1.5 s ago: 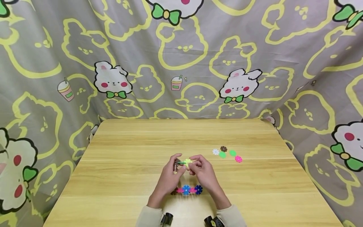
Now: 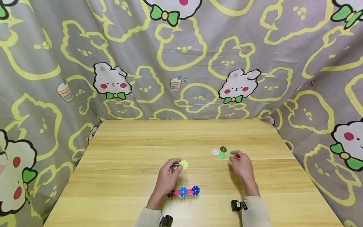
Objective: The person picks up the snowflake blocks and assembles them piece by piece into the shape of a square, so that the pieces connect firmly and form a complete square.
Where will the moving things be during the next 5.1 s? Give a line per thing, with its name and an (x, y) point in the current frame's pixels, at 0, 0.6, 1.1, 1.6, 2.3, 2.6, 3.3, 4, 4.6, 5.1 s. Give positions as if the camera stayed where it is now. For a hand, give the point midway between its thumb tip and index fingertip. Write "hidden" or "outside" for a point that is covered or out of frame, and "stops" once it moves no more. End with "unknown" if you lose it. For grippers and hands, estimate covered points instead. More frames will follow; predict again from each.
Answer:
pink snowflake block: hidden (238, 158) (238, 160) (230, 158) (208, 157) (199, 161) (192, 165) (192, 165) (190, 164) (188, 164)
right hand: (232, 156) (239, 158) (240, 160) (229, 158) (207, 158) (199, 163) (191, 168) (191, 168) (190, 167) (209, 157)

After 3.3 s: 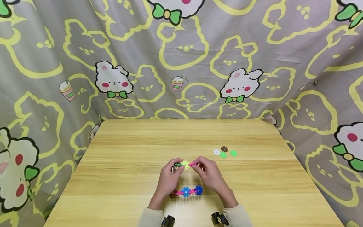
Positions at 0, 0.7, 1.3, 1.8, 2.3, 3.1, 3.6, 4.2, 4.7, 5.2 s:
green snowflake block: (223, 155) (223, 155) (223, 155) (223, 155) (223, 155) (223, 162) (224, 161) (218, 160) (209, 159) (201, 162)
right hand: (192, 167) (192, 168) (191, 167) (210, 157) (221, 155) (222, 163) (224, 162) (218, 160) (209, 159) (200, 162)

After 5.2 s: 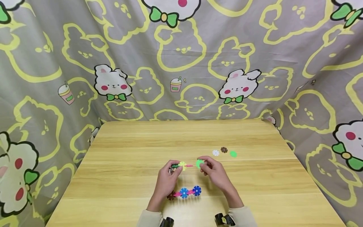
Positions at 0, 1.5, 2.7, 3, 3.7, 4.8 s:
multicolored snowflake block assembly: (181, 182) (184, 178) (191, 185) stops
pink snowflake block: (189, 166) (189, 162) (184, 171) (179, 168) stops
green snowflake block: (200, 163) (195, 161) (185, 163) (179, 161) stops
green snowflake block: (233, 154) (233, 154) (233, 154) (233, 154) (233, 154) (222, 158)
right hand: (199, 163) (196, 160) (190, 158) (208, 152) (232, 153) (221, 159)

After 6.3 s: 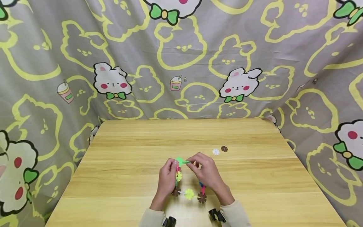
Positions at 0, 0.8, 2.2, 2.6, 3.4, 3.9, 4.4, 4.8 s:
white snowflake block: (216, 151) (216, 151) (216, 152) (216, 152) (216, 156) (211, 155) (200, 159) (192, 164)
right hand: (186, 165) (186, 167) (215, 152) (216, 153) (217, 158) (211, 155) (198, 159) (190, 163)

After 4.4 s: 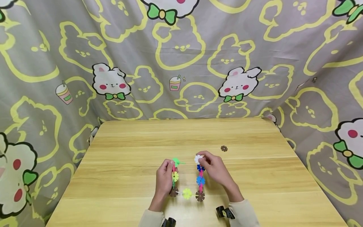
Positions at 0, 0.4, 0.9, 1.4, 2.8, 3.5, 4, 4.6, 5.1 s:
white snowflake block: (199, 159) (191, 164) (190, 165) (189, 165) (182, 163) (181, 164) (182, 165) stops
brown snowflake block: (223, 148) (223, 148) (223, 148) (223, 148) (223, 148) (223, 148) (224, 149) (225, 152) (218, 154)
left hand: (174, 165) (175, 165) (176, 166) (177, 165) (181, 164) (180, 164) (181, 165) stops
right hand: (198, 159) (190, 163) (188, 164) (188, 164) (202, 152) (219, 149) (223, 148) (225, 153) (218, 155)

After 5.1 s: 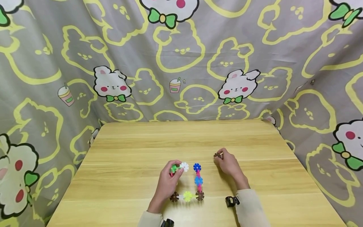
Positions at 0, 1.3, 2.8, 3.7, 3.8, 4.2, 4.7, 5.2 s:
brown snowflake block: (217, 155) (193, 165) (189, 168) (188, 164) stops
right hand: (217, 157) (193, 169) (189, 170) (196, 162) (195, 162) (195, 164) stops

